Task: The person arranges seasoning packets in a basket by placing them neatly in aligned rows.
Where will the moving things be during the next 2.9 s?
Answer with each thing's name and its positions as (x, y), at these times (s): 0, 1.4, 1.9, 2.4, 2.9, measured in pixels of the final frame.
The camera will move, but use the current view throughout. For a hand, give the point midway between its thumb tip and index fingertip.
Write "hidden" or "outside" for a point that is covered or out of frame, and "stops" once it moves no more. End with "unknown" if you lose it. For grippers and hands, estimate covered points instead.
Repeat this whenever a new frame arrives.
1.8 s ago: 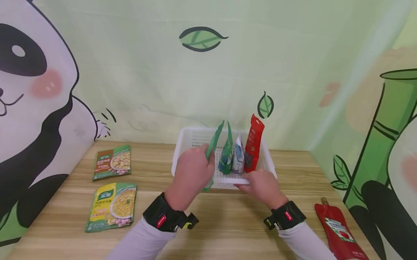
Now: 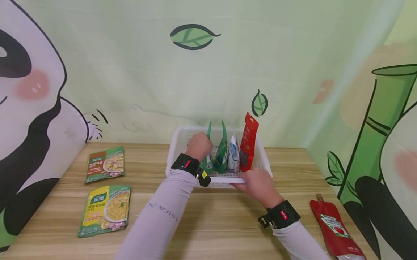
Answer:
left hand: (206, 145) (210, 150) (207, 159) (205, 179) (199, 178)

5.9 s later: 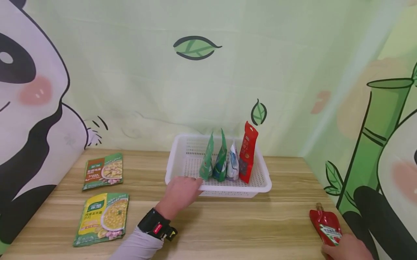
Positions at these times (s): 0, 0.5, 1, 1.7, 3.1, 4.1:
red Heinz ketchup pouch: hidden (324, 230) (306, 215) (269, 200) (234, 194) (235, 219)
left hand: (198, 184) (198, 184) (199, 185) (223, 192) (238, 188) (238, 209)

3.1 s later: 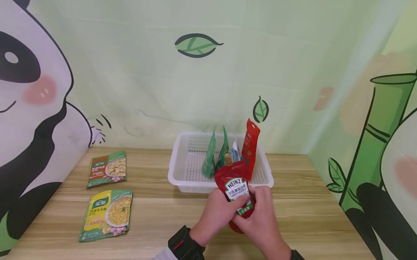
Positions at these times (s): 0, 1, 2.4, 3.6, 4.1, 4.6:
red Heinz ketchup pouch: (236, 191) (237, 215) (241, 200) (239, 202) (236, 204) (222, 188)
left hand: (240, 186) (240, 206) (216, 188) (227, 200) (236, 202) (226, 186)
right hand: (233, 194) (229, 185) (233, 180) (233, 177) (229, 179) (224, 186)

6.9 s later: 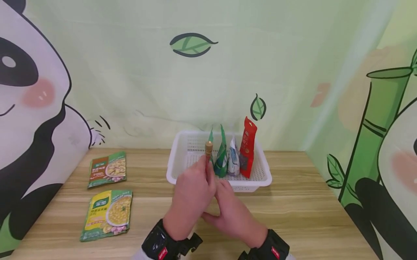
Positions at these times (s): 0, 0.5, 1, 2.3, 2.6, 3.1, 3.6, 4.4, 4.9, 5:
red Heinz ketchup pouch: (208, 166) (197, 172) (196, 171) (189, 150) (193, 151) (196, 154) (196, 155) stops
left hand: (208, 163) (199, 159) (198, 157) (192, 135) (193, 137) (196, 140) (196, 143) (194, 145) (186, 148) (179, 147)
right hand: (200, 188) (221, 180) (227, 183) (233, 182) stops

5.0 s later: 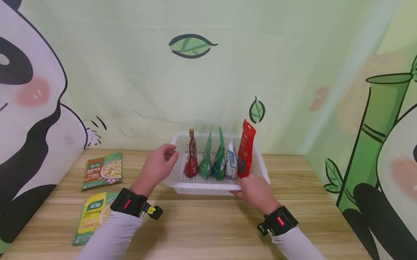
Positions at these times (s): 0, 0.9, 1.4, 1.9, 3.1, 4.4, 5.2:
brown and green soup mix packet: (103, 170) (103, 170) (104, 169) (104, 170) hidden (149, 150) (200, 168)
left hand: (177, 149) (92, 169) (98, 170) (100, 173) unknown
right hand: (231, 185) (231, 185) (231, 186) (231, 185) (231, 185) (231, 186) (228, 168)

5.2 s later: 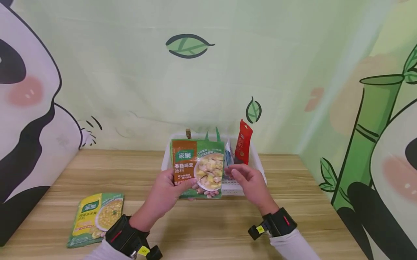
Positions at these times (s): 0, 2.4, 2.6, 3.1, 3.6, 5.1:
brown and green soup mix packet: (197, 168) (207, 160) (203, 159) (192, 157) (182, 154) (168, 137)
left hand: (195, 171) (218, 165) (213, 166) (196, 164) (185, 167) (171, 145)
right hand: (225, 168) (201, 173) (198, 178) (197, 185) (222, 187) (229, 187)

